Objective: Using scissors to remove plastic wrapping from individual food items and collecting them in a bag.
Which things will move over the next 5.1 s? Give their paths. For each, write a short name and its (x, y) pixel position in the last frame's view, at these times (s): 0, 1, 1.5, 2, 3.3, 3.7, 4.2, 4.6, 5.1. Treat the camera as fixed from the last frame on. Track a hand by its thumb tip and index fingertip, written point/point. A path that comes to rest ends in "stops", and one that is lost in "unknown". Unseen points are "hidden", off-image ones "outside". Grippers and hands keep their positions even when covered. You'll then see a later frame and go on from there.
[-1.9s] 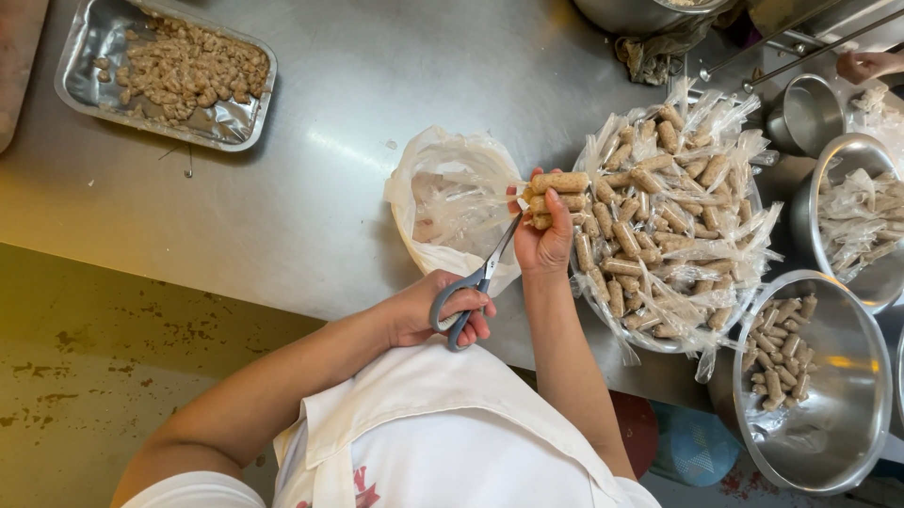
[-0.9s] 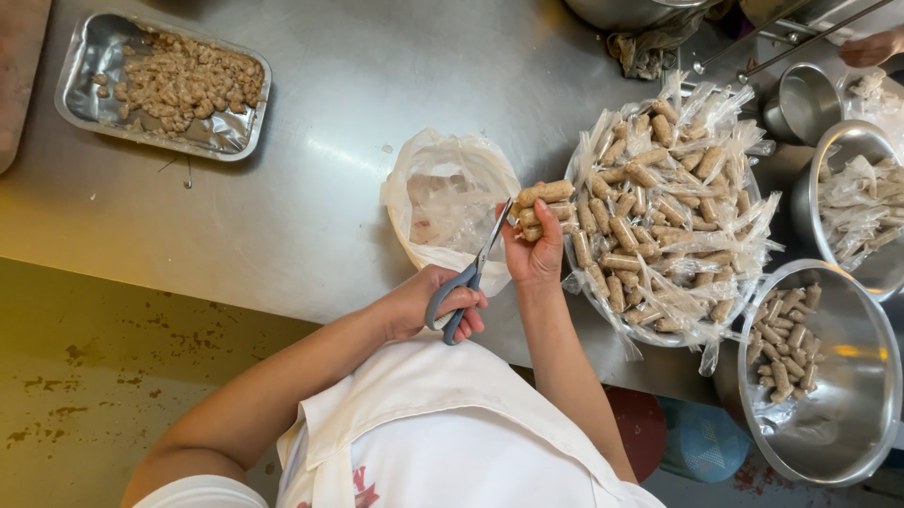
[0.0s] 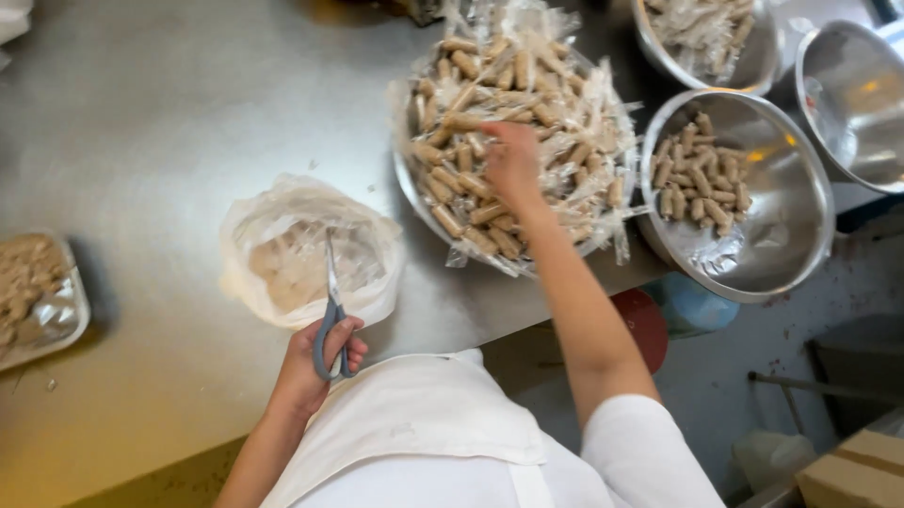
gray-handled scissors: (335, 310) (349, 289) (350, 281) (349, 272) (318, 339) (324, 346) (311, 350) (311, 348) (319, 350)
bunch of wrapped sausages: hidden (516, 116) (539, 98) (550, 58) (362, 238) (351, 239) (356, 254) (354, 262) (360, 257)
left hand: (348, 321)/(359, 328) (366, 298)/(376, 304) (372, 287)/(379, 299) (369, 278)/(375, 293) (335, 369)/(323, 364) (339, 371)/(328, 369) (326, 368)/(328, 369) (323, 369)/(329, 366) (332, 372)/(334, 367)
right hand: (493, 145)/(482, 128) (518, 150)/(509, 131) (536, 128)/(536, 111) (550, 87)/(560, 63) (380, 250)/(361, 232) (369, 249)/(361, 234) (374, 254)/(362, 243) (363, 249)/(358, 251) (367, 246)/(355, 243)

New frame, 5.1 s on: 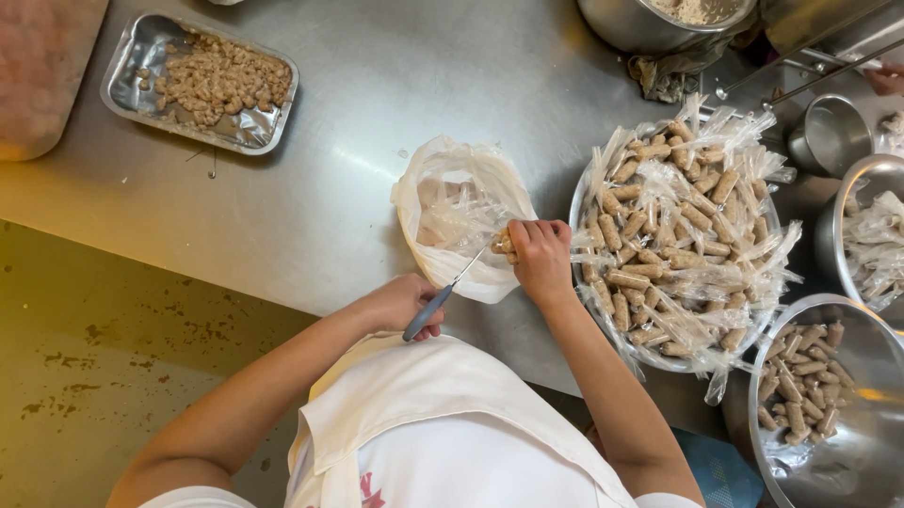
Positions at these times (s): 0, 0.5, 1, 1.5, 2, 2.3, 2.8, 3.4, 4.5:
gray-handled scissors: (445, 294) (473, 297) (488, 297) (483, 298) (483, 295) (484, 289) (474, 287) stops
bunch of wrapped sausages: (507, 244) (590, 202) (579, 209) (574, 213) (567, 217) (564, 220) (553, 225) (549, 231) (544, 231)
left hand: (448, 318)/(443, 316) (481, 320)/(481, 328) (498, 318)/(497, 330) (493, 321)/(490, 333) (494, 319)/(491, 331) (493, 312)/(491, 324) (485, 305)/(483, 319) (480, 313)/(482, 327) (478, 313)/(483, 324)
right hand: (518, 240)/(513, 231) (569, 201)/(579, 185) (574, 199)/(576, 180) (562, 205)/(571, 187) (556, 210)/(565, 193) (558, 211)/(563, 193) (547, 217)/(552, 205) (543, 221)/(549, 216) (539, 223)/(543, 213)

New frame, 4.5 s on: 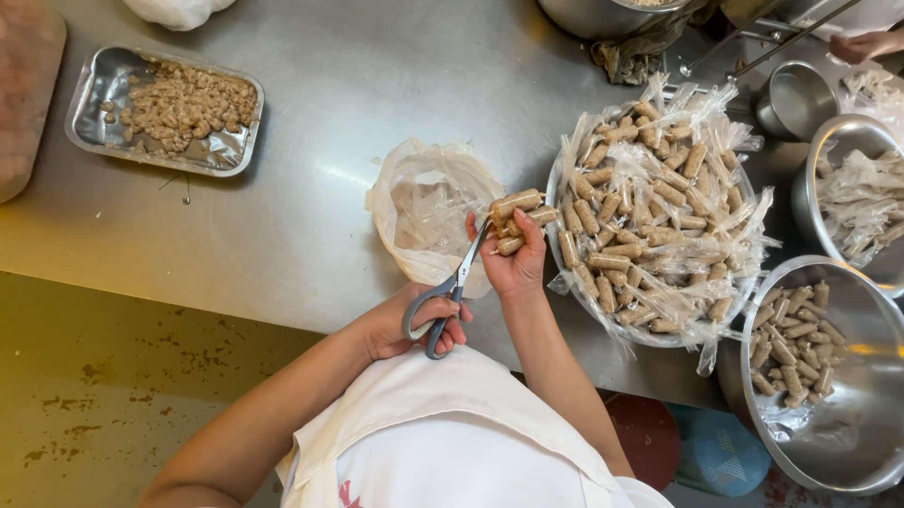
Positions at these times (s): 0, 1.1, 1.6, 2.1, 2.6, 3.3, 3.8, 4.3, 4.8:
gray-handled scissors: (451, 288) (471, 272) (486, 267) (486, 253) (485, 249) (490, 243) (468, 252) (448, 264) (456, 275)
bunch of wrapped sausages: hidden (726, 252) (702, 169) (703, 155) (675, 186) (743, 189) (772, 170) (688, 154) (547, 219)
left hand: (460, 306)/(466, 317) (480, 286)/(483, 300) (499, 280)/(498, 291) (500, 268)/(499, 278) (498, 265)/(496, 274) (505, 260)/(503, 274) (478, 273)/(476, 281) (464, 294)/(457, 280) (462, 307)/(446, 295)
right hand: (514, 213)/(517, 203) (715, 264)/(731, 252) (705, 185)/(707, 170) (693, 161)/(717, 154) (665, 211)/(676, 186) (728, 199)/(752, 191) (739, 176)/(765, 164) (653, 175)/(683, 153) (526, 248)/(531, 214)

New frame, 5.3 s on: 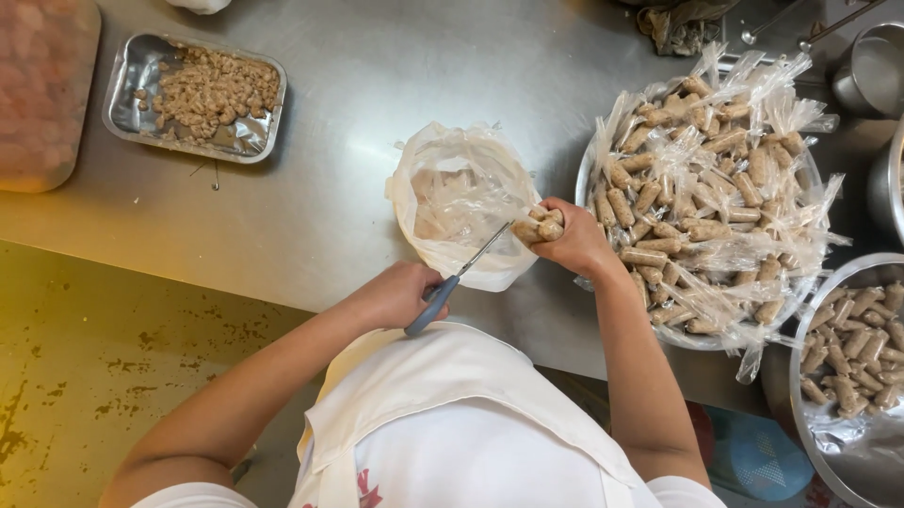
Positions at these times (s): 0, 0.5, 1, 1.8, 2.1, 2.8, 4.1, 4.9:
gray-handled scissors: (451, 282) (441, 279) (427, 280) (432, 282) (419, 275) (470, 277) (462, 275) (461, 279)
bunch of wrapped sausages: (540, 226) (512, 227) (500, 235) (493, 230) (497, 227) (549, 178) (544, 198) (544, 199)
left hand: (448, 312)/(439, 305) (440, 313)/(431, 311) (433, 305)/(427, 304) (430, 313)/(430, 303) (422, 301)/(424, 296) (483, 302)/(483, 314) (474, 293)/(481, 308) (472, 296)/(472, 312)
right hand: (533, 249)/(531, 219) (515, 246)/(509, 220) (511, 253)/(504, 230) (500, 248)/(497, 226) (500, 247)/(501, 221) (542, 171)/(544, 150) (535, 195)/(539, 174) (537, 195)/(542, 179)

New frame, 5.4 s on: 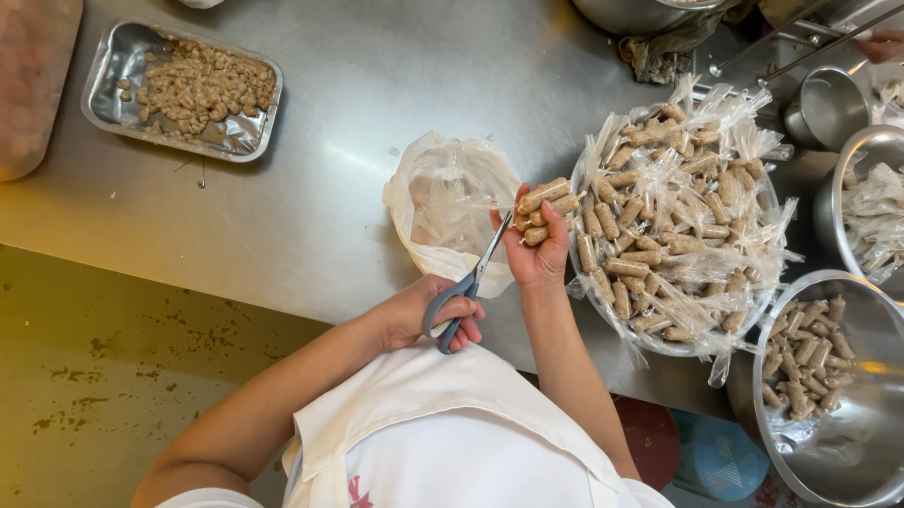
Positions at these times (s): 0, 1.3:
gray-handled scissors: (466, 285) (503, 280)
left hand: (479, 305)/(478, 319) (513, 299)/(510, 308)
right hand: (540, 204)/(541, 189) (639, 281)/(645, 257)

